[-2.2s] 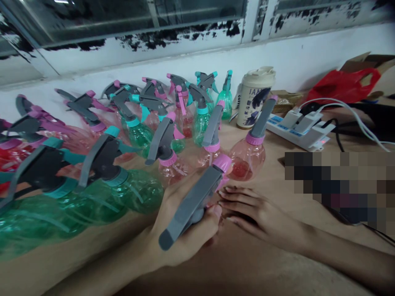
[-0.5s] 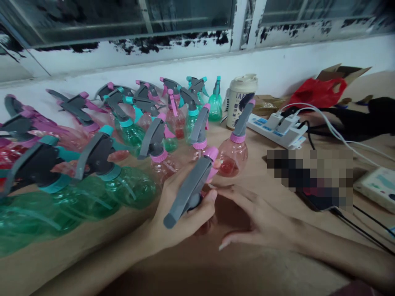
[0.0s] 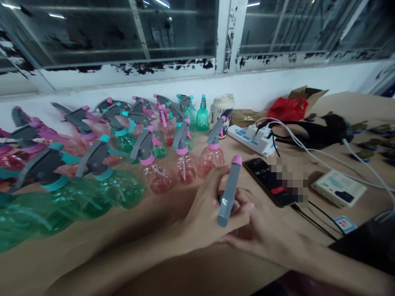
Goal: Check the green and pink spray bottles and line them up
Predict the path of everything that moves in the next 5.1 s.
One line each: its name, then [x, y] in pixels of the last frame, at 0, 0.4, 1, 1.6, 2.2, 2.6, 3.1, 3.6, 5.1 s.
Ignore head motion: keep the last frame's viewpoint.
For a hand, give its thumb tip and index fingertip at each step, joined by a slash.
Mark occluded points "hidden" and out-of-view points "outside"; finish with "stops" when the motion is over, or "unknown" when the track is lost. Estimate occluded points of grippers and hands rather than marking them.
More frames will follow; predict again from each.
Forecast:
pink spray bottle: [228, 210] [248, 168] [242, 153] stops
green spray bottle: hidden hidden hidden hidden hidden hidden outside outside [60, 285]
left hand: [246, 206]/[237, 171] [201, 216]/[205, 204] [190, 211]/[196, 208] [190, 211]/[195, 207] [172, 224]/[180, 218] [126, 251]/[134, 241] outside outside outside/[45, 278]
right hand: [223, 235]/[219, 204] [245, 185]/[246, 163] [240, 164]/[241, 145] [243, 168]/[249, 141] [218, 220]/[212, 202] [184, 240]/[182, 217] outside/[75, 261] outside outside/[70, 252]

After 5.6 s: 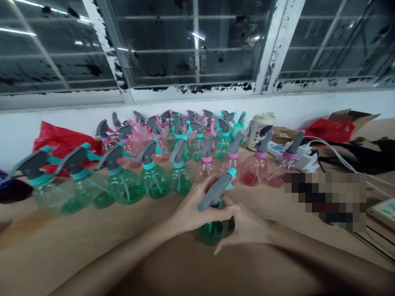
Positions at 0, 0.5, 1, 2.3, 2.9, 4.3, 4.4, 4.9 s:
green spray bottle: [213, 214] [208, 208] [209, 205] stops
left hand: [237, 210]/[232, 180] [215, 193]/[219, 192] [213, 194]/[218, 194] [216, 193]/[224, 189] [215, 195]/[221, 189] [215, 195]/[219, 193] [215, 196]/[220, 194] [216, 194]/[224, 192]
right hand: [218, 256]/[205, 197] [229, 236]/[216, 196] [230, 209]/[220, 203] [229, 213]/[222, 198] [229, 212]/[222, 197] [231, 212]/[222, 201] [231, 213]/[222, 202] [231, 213]/[223, 205]

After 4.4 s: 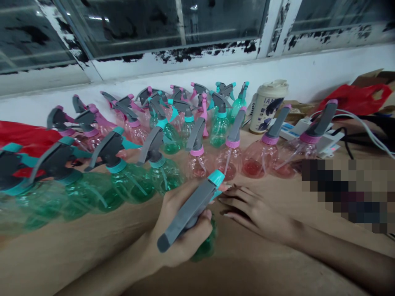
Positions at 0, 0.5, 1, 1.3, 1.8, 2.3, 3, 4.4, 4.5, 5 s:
left hand: [205, 212]/[213, 212] [206, 212]/[219, 208] [202, 215]/[221, 198] [210, 216]/[227, 195] [212, 213]/[220, 203] [204, 211]/[218, 196] [205, 211]/[218, 201] [206, 214]/[226, 201] [206, 213]/[222, 204] [207, 215]/[219, 203]

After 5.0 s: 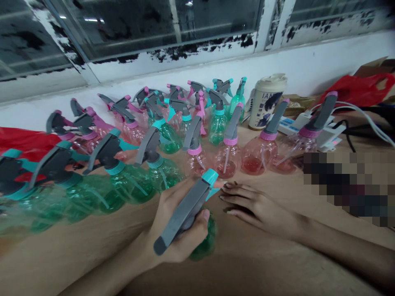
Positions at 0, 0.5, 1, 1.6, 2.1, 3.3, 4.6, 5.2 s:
green spray bottle: [194, 223] [194, 223] [194, 224] [195, 222] [198, 223] outside hidden outside
left hand: [205, 214]/[216, 202] [205, 212]/[211, 207] [206, 213]/[211, 209] [207, 212]/[218, 201] [216, 226]/[213, 183] outside unknown
right hand: [232, 215]/[220, 201] [233, 215]/[220, 201] [233, 215]/[221, 201] [233, 215]/[220, 201] [233, 214]/[221, 201] [187, 294]/[172, 260] [69, 292]/[66, 283] outside

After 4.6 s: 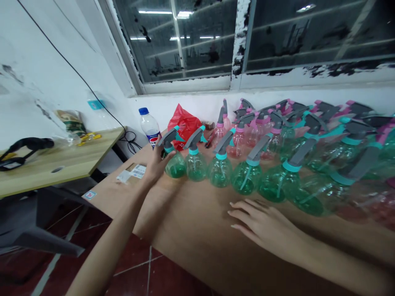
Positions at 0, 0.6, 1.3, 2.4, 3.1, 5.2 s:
green spray bottle: [195, 159] [195, 159] [190, 171] outside outside outside
right hand: [238, 224]/[229, 215] [266, 254]/[251, 239] [293, 293]/[275, 273] outside outside outside

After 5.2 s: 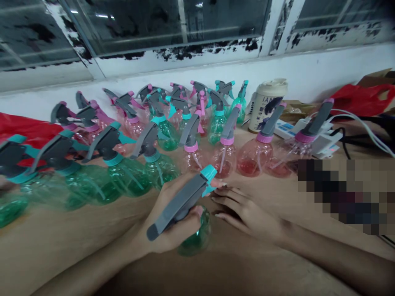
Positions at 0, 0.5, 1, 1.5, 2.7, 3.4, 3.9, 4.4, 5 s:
left hand: [201, 211]/[220, 188] [200, 211]/[221, 191] [200, 209]/[214, 198] [198, 210]/[209, 202] unknown

